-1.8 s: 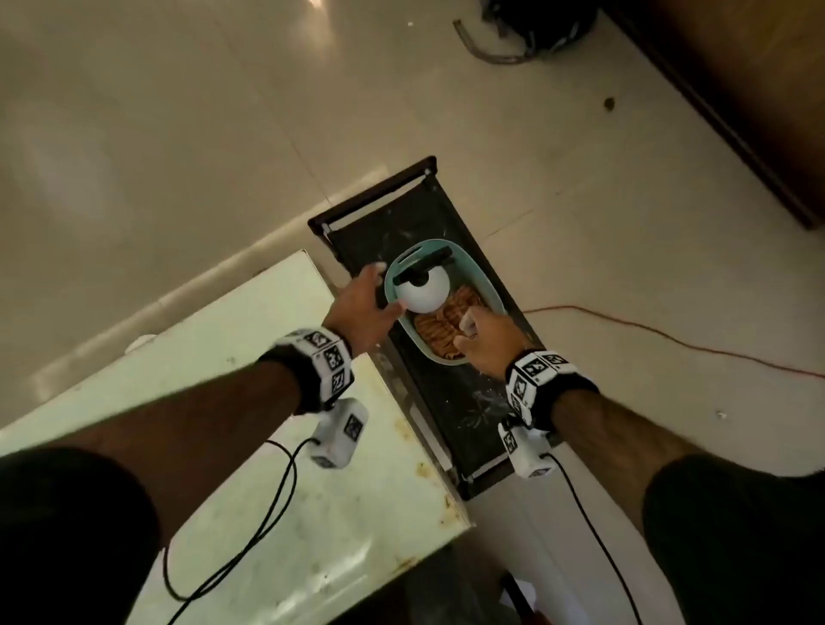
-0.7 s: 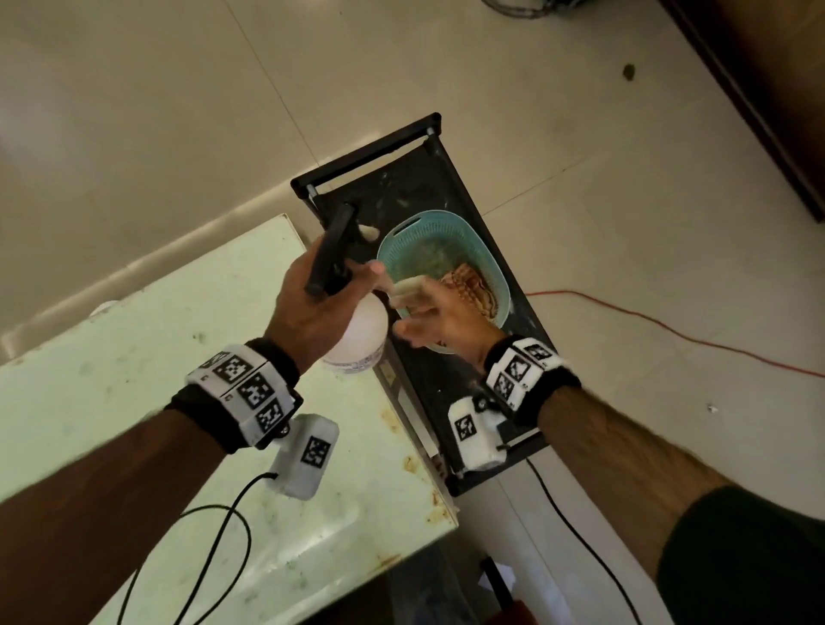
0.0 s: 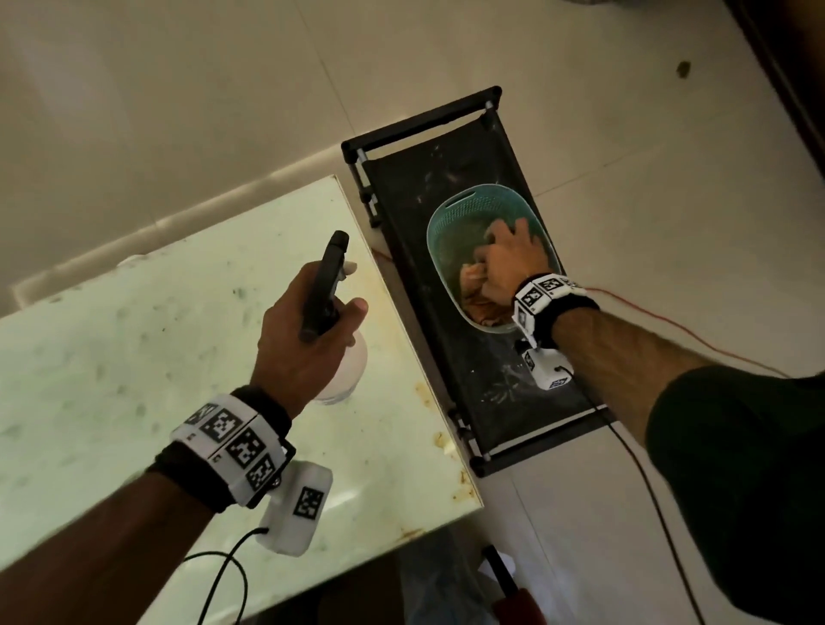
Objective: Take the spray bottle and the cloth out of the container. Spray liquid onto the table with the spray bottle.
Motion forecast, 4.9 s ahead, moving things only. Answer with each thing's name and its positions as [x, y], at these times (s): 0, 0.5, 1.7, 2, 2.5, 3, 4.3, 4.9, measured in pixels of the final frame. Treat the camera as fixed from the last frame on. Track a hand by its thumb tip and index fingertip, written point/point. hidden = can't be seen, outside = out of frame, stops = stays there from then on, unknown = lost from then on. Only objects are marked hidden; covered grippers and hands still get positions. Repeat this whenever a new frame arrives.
white spray bottle with black trigger: [330, 329] [192, 377] [112, 605] outside outside outside outside outside
orange checked cloth: [480, 294] [395, 347] outside outside outside outside outside outside
left hand: [360, 297]/[363, 256] [196, 364]/[205, 336] [145, 613]/[198, 564] outside/[97, 595] outside outside outside outside
right hand: [486, 283]/[480, 266] [452, 309]/[478, 290] [243, 523]/[239, 490] [289, 538]/[296, 514] outside outside outside outside

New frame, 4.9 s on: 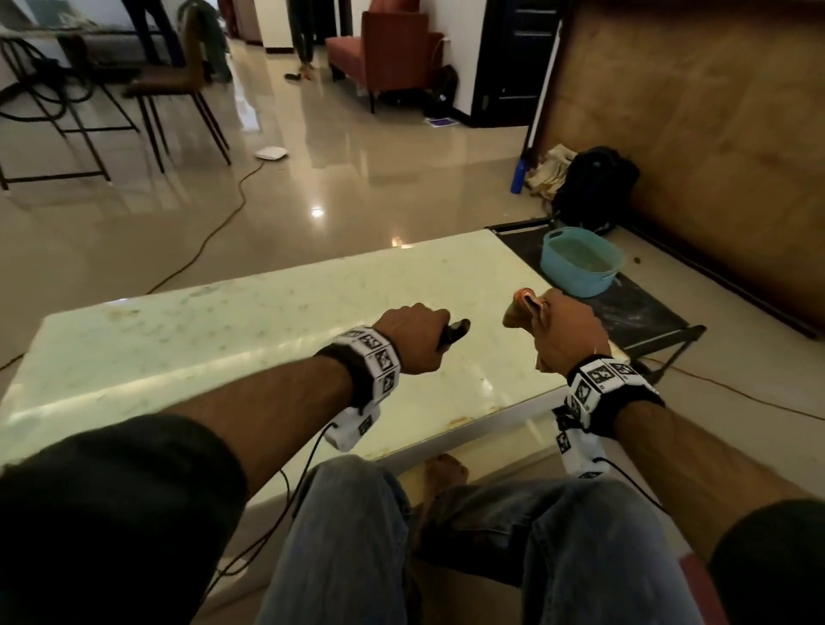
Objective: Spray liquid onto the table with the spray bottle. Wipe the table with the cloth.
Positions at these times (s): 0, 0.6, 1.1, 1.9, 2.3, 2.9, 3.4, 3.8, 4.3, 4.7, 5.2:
white spray bottle with black trigger: [446, 339] [319, 310] [94, 409] [442, 303] [509, 239] [426, 343] [428, 316] [431, 317] [429, 315] [428, 309] [410, 315]
orange checked cloth: [523, 311] [484, 297] [400, 298] [525, 305] [597, 307] [607, 321] [548, 352] [588, 339] [543, 364] [551, 311] [544, 366]
left hand: [444, 339]/[434, 333] [315, 316]/[305, 310] [96, 415]/[78, 412] [440, 307]/[432, 305] [510, 251]/[500, 246] [450, 309]/[445, 306] [447, 279]/[443, 269] [454, 279]/[446, 278] [448, 276]/[441, 277] [447, 274]/[440, 275] [431, 278]/[425, 278]
right hand: [540, 322]/[539, 317] [501, 307]/[500, 300] [417, 308]/[416, 300] [540, 314]/[542, 306] [610, 316]/[611, 311] [619, 336]/[621, 320] [549, 376]/[534, 345] [600, 356]/[586, 338] [561, 386]/[530, 358] [557, 318]/[548, 315] [562, 388]/[529, 359]

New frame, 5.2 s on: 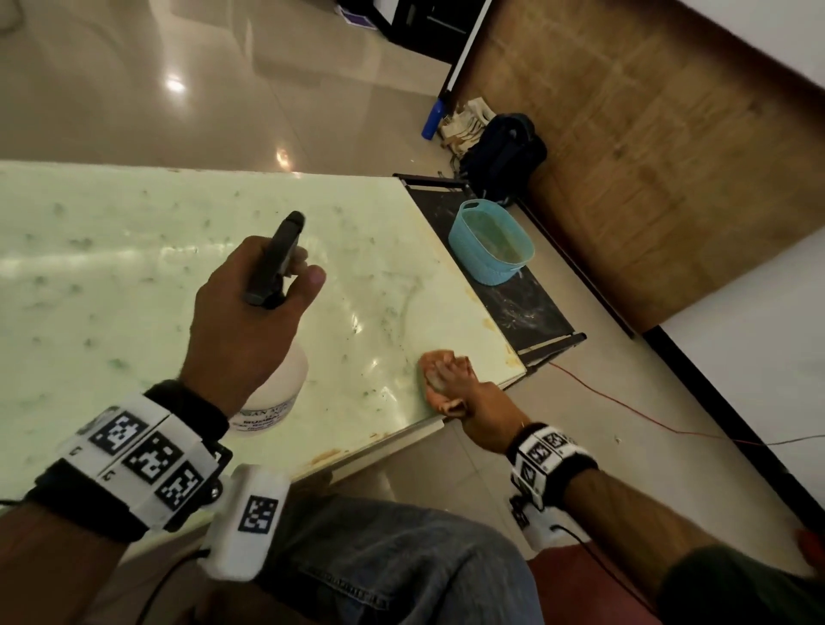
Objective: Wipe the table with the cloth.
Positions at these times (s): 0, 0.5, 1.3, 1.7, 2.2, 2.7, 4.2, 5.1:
white spray bottle with black trigger: [268, 320] [260, 298] [246, 323] [257, 304] [271, 283] [268, 279] [265, 273] [268, 279]
orange checked cloth: [445, 380] [442, 277] [432, 375] [418, 272] [415, 289] [387, 241] [382, 209] [380, 233]
left hand: [316, 262]/[305, 255] [303, 256]/[286, 241] [286, 287]/[274, 266] [287, 274]/[274, 254] [299, 253]/[289, 236] [298, 252]/[290, 236] stops
right hand: [461, 410]/[429, 369] [451, 287]/[444, 277] [448, 404]/[418, 359] [418, 277]/[414, 270] [399, 293]/[407, 296] [396, 254]/[388, 239] [373, 214]/[375, 205] [384, 239]/[375, 216]

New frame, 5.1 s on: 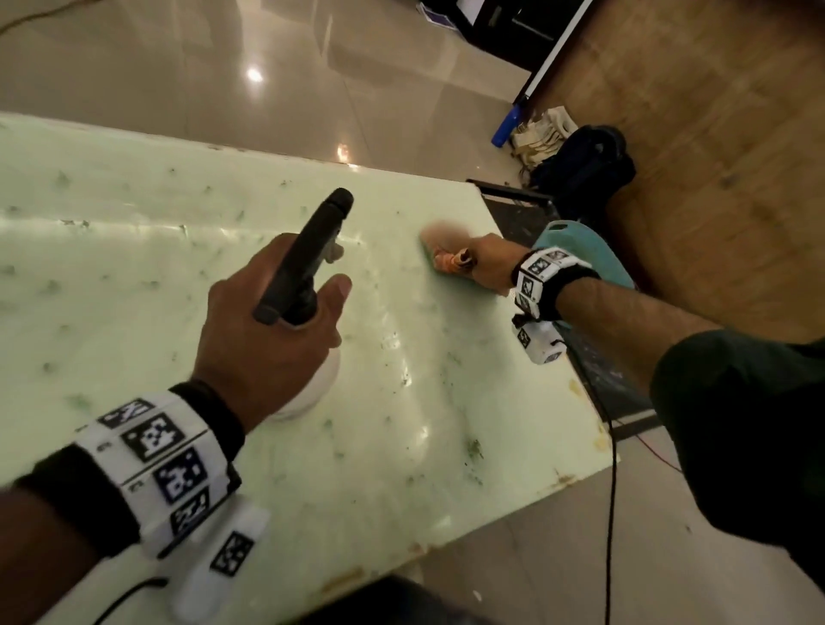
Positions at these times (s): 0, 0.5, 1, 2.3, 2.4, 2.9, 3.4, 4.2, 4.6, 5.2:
white spray bottle with black trigger: [298, 313] [299, 318] [302, 316] [243, 331] [143, 361] outside outside outside outside outside
orange checked cloth: [449, 250] [532, 461] [462, 288] [495, 450] [506, 480] [593, 472] [571, 610] [446, 319] [399, 201] [396, 220]
left hand: [339, 276]/[335, 251] [337, 275]/[334, 252] [337, 276]/[334, 255] [323, 277]/[309, 235] [256, 281]/[233, 214] outside [40, 366]/outside [25, 322]/[57, 272] unknown
right hand: [453, 259]/[445, 228] [561, 494]/[510, 436] [470, 292]/[461, 298] [519, 480]/[482, 417] [542, 518]/[493, 447] [567, 458]/[570, 479] [549, 615]/[540, 589] [435, 316]/[449, 312] [389, 190]/[409, 210] [373, 221]/[390, 212]

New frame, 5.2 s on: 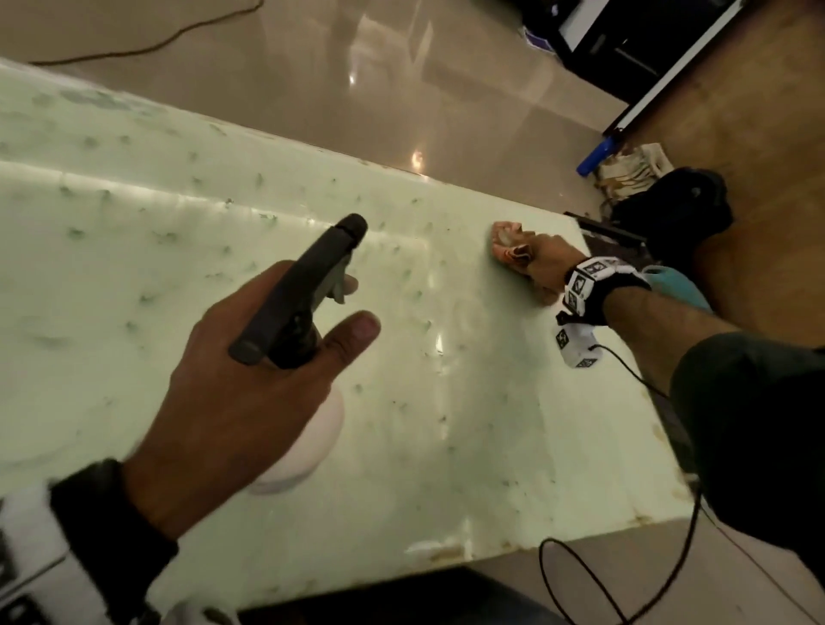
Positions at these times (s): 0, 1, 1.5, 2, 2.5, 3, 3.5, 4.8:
white spray bottle with black trigger: [294, 358] [231, 351] [263, 342] [250, 320] [247, 358] [223, 382] [244, 369] [253, 360]
orange checked cloth: [512, 247] [567, 472] [515, 272] [486, 202] [517, 329] [574, 549] [619, 516] [522, 394]
left hand: [399, 309]/[358, 273] [322, 287]/[312, 227] [339, 305]/[326, 275] [337, 305]/[316, 268] [321, 313]/[308, 267] [298, 330]/[293, 287] [314, 324]/[302, 300] [329, 321]/[312, 292]
right hand: [493, 246]/[504, 238] [574, 495]/[548, 459] [512, 270]/[510, 276] [482, 205]/[489, 208] [509, 337]/[507, 319] [604, 601]/[552, 549] [624, 545]/[589, 493] [528, 397]/[525, 383]

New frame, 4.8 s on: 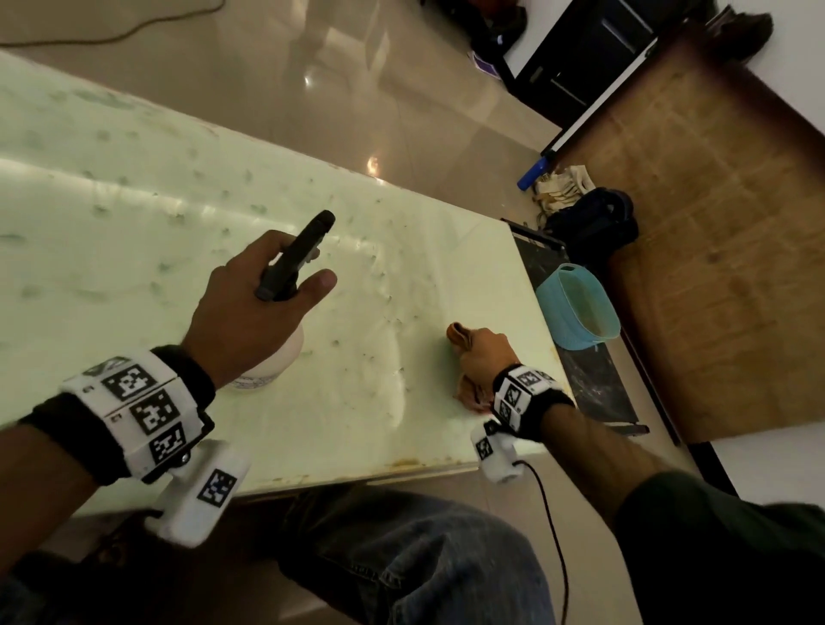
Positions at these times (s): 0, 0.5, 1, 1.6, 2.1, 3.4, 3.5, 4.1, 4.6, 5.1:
white spray bottle with black trigger: [277, 299] [273, 286] [274, 272] [270, 290] [270, 299] [273, 281] [277, 285] [270, 292] [268, 303] [267, 302]
orange checked cloth: [463, 353] [446, 230] [429, 204] [464, 324] [491, 459] [435, 206] [432, 193] [456, 336] [518, 517] [487, 443]
left hand: [332, 272]/[316, 257] [330, 260]/[311, 249] [320, 261]/[313, 245] [322, 261]/[314, 237] [322, 270]/[309, 256] [310, 274]/[300, 249] [316, 271]/[305, 254] [317, 267]/[309, 233] [321, 274]/[309, 261] [320, 271]/[308, 258]
right hand: [466, 354]/[465, 346] [440, 219]/[454, 239] [429, 212]/[427, 201] [466, 348]/[448, 339] [498, 483]/[473, 445] unknown

